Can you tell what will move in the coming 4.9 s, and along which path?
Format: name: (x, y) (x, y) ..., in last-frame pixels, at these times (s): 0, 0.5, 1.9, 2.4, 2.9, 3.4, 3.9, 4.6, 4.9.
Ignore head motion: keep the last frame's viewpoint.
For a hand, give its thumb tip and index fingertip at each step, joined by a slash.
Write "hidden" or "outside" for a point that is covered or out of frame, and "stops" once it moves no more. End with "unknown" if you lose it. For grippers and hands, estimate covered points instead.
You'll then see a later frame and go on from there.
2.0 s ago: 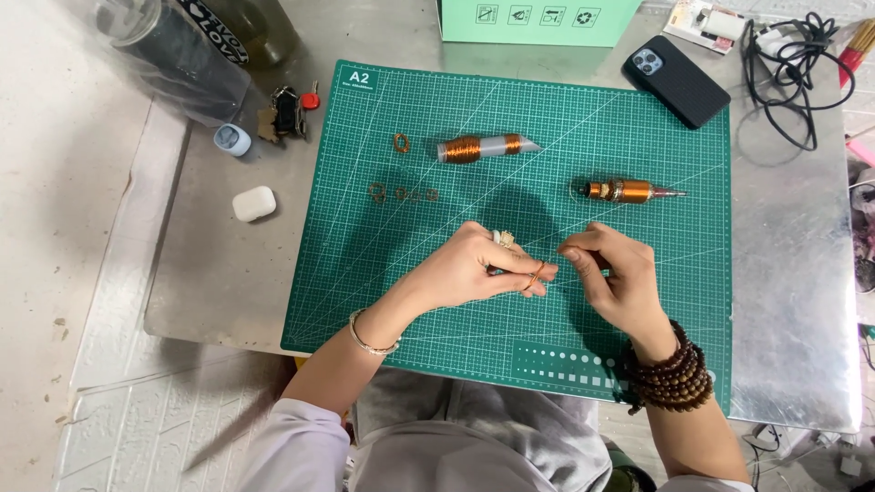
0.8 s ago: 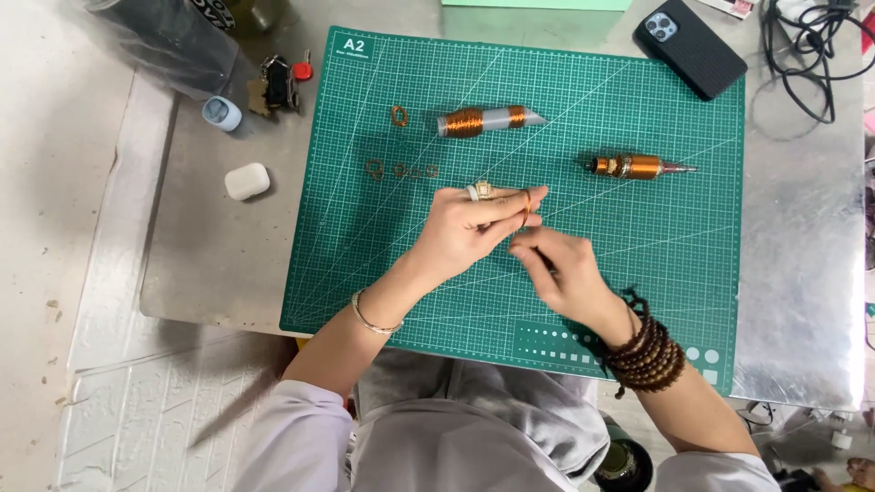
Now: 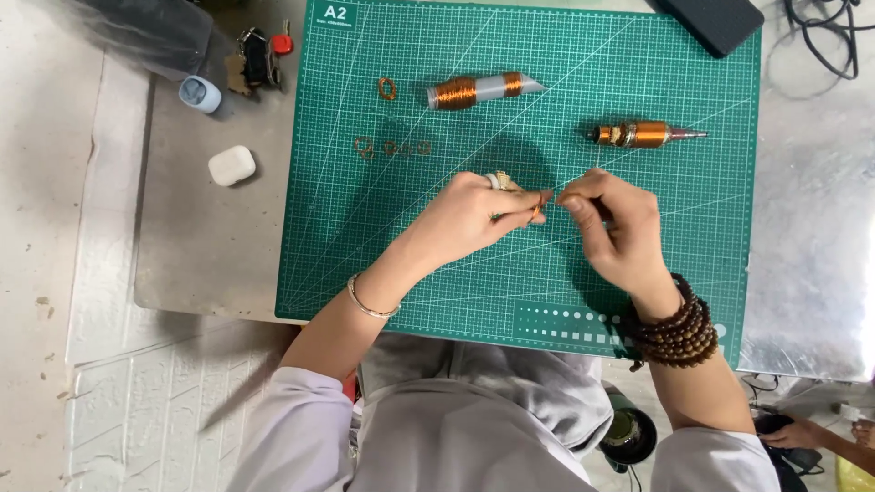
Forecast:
thin copper wire: (540, 202) (530, 203) (495, 189) (465, 138) (430, 115) (479, 157) (482, 156) (505, 186) (511, 190)
left hand: (537, 215)/(550, 203) (535, 214)/(551, 197) (511, 183)/(528, 186) (474, 124)/(488, 119) (429, 98)/(447, 85) (494, 159)/(502, 151) (491, 157)/(497, 133) (509, 190)/(515, 173) (512, 196)/(521, 183)
right hand: (570, 188)/(554, 204) (555, 188)/(540, 203) (701, 113)/(685, 118) (822, 129)/(793, 127) (863, 155)/(851, 166) (619, 156)/(632, 73) (527, 182)/(520, 188) (530, 164)/(519, 174) (535, 153)/(528, 164)

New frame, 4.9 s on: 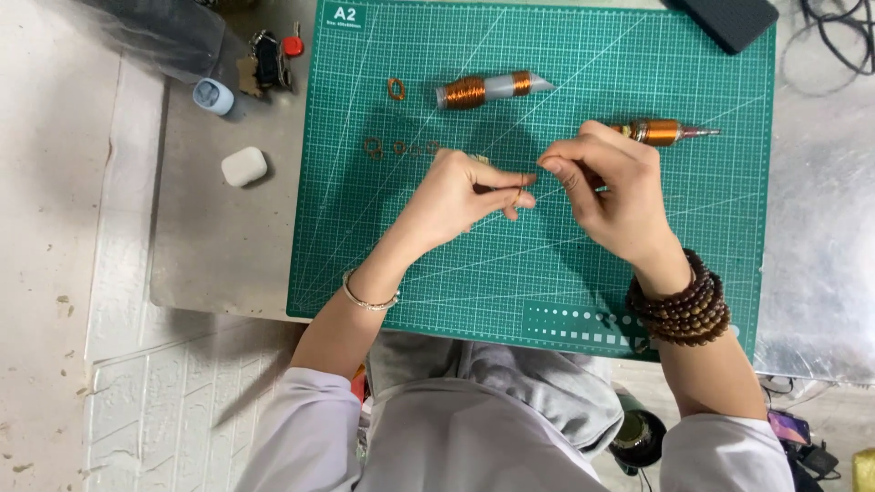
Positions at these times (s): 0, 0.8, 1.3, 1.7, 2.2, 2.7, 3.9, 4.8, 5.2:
thin copper wire: (521, 191) (515, 206) (521, 214) (516, 212) (507, 195) (531, 229) (505, 186) (439, 168) (373, 108)
left hand: (522, 197)/(530, 185) (525, 222)/(542, 200) (530, 228)/(547, 209) (526, 224)/(544, 206) (527, 206)/(536, 181) (541, 242)/(550, 222) (516, 185)/(530, 163) (452, 162)/(450, 175) (379, 83)/(396, 75)
right hand: (545, 155)/(538, 166) (544, 168)/(531, 180) (554, 165)/(541, 175) (544, 172)/(532, 181) (547, 176)/(532, 185) (569, 161)/(549, 168) (521, 182)/(503, 189) (749, 73)/(730, 84) (779, 70)/(760, 84)

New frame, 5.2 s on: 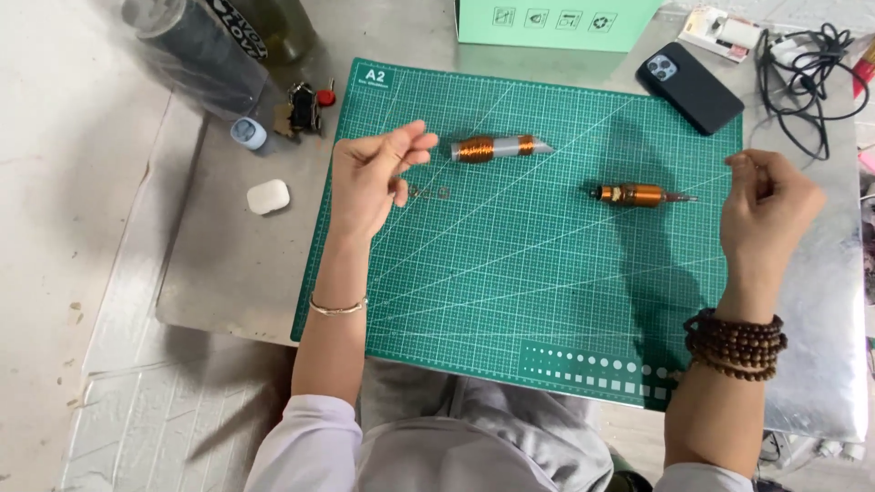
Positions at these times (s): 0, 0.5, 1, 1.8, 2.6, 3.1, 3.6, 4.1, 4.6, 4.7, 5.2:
thin copper wire: (398, 153) (494, 212) (517, 239) (464, 175) (485, 181) (503, 196) (521, 240) (494, 236) (503, 223) (500, 222) (506, 240)
left hand: (410, 133)/(424, 128) (510, 212)/(519, 200) (525, 245)/(537, 230) (480, 167)/(485, 153) (498, 184)/(501, 159) (510, 198)/(514, 176) (526, 247)/(538, 230) (484, 236)/(494, 228) (502, 226)/(507, 221) (506, 230)/(512, 226) (520, 247)/(523, 241)
right hand: (746, 150)/(731, 160) (551, 221)/(540, 173) (566, 201)/(556, 201) (544, 252)/(535, 219) (503, 274)/(490, 279) (534, 264)/(526, 273) (589, 201)/(579, 205) (609, 195)/(592, 184) (611, 169)/(600, 167) (597, 159)/(601, 174) outside

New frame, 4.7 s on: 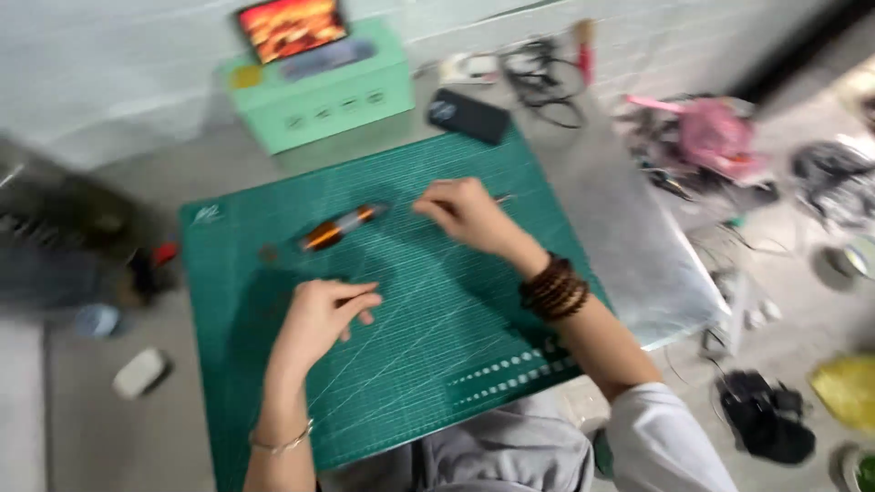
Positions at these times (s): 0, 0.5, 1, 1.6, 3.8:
thin copper wire: (366, 298) (384, 308) stops
left hand: (377, 301)/(383, 294) (396, 309)/(400, 301) (399, 314)/(404, 307) (397, 314)/(403, 310) (391, 314)/(397, 302)
right hand: (414, 212)/(426, 221) (334, 91)/(331, 66) (289, 69)/(287, 18) (297, 70)/(300, 36) (705, 145)/(730, 102)

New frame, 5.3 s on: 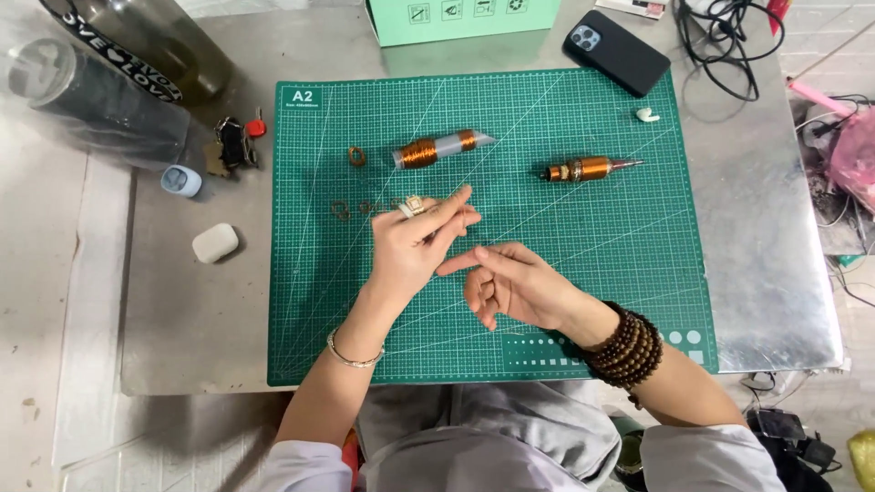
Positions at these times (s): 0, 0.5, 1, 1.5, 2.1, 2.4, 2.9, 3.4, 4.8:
thin copper wire: (459, 216) (462, 215) (444, 229) (445, 196) (474, 225) (475, 225) (479, 226) (482, 230) (457, 209)
left hand: (463, 210)/(474, 190) (471, 210)/(477, 191) (451, 221)/(459, 196) (447, 200)/(456, 175) (484, 233)/(488, 213) (479, 233)/(485, 209) (483, 235)/(490, 217) (485, 239)/(496, 219) (463, 207)/(465, 184)
right hand: (476, 249)/(443, 266) (462, 301)/(446, 311) (469, 263)/(459, 287) (474, 270)/(464, 278) (511, 217)/(502, 227) (504, 233)/(494, 245) (512, 203)/(501, 219) (519, 183)/(507, 202) (472, 252)/(456, 251)

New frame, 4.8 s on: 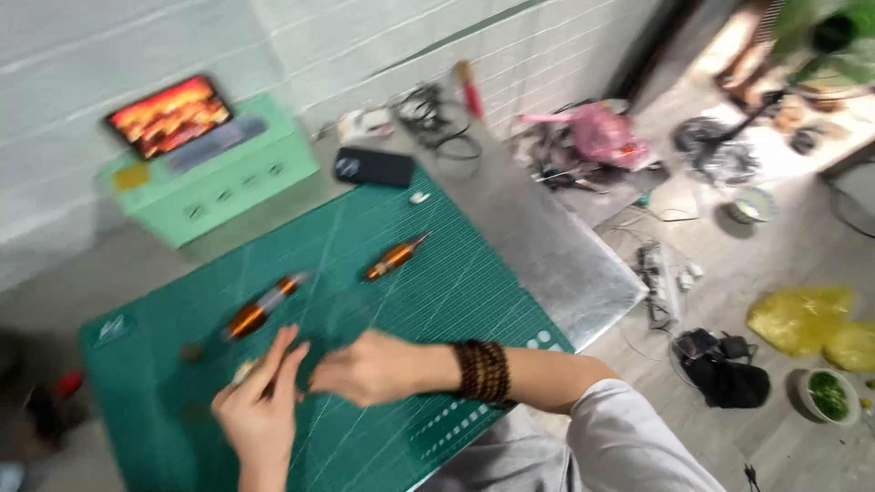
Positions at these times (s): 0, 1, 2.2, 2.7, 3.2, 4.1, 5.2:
thin copper wire: (290, 355) (325, 358) (299, 353) (330, 363) (352, 378) (330, 374) (324, 356)
left hand: (295, 350)/(286, 331) (337, 365)/(335, 345) (317, 353)/(310, 330) (347, 364)/(342, 346) (370, 383)/(366, 363) (347, 378)/(340, 355) (336, 360)/(334, 345)
right hand: (320, 385)/(311, 390) (335, 345)/(325, 353) (338, 385)/(329, 400) (342, 348)/(336, 358) (334, 327)/(333, 341) (327, 341)/(324, 357) (336, 352)/(333, 359)

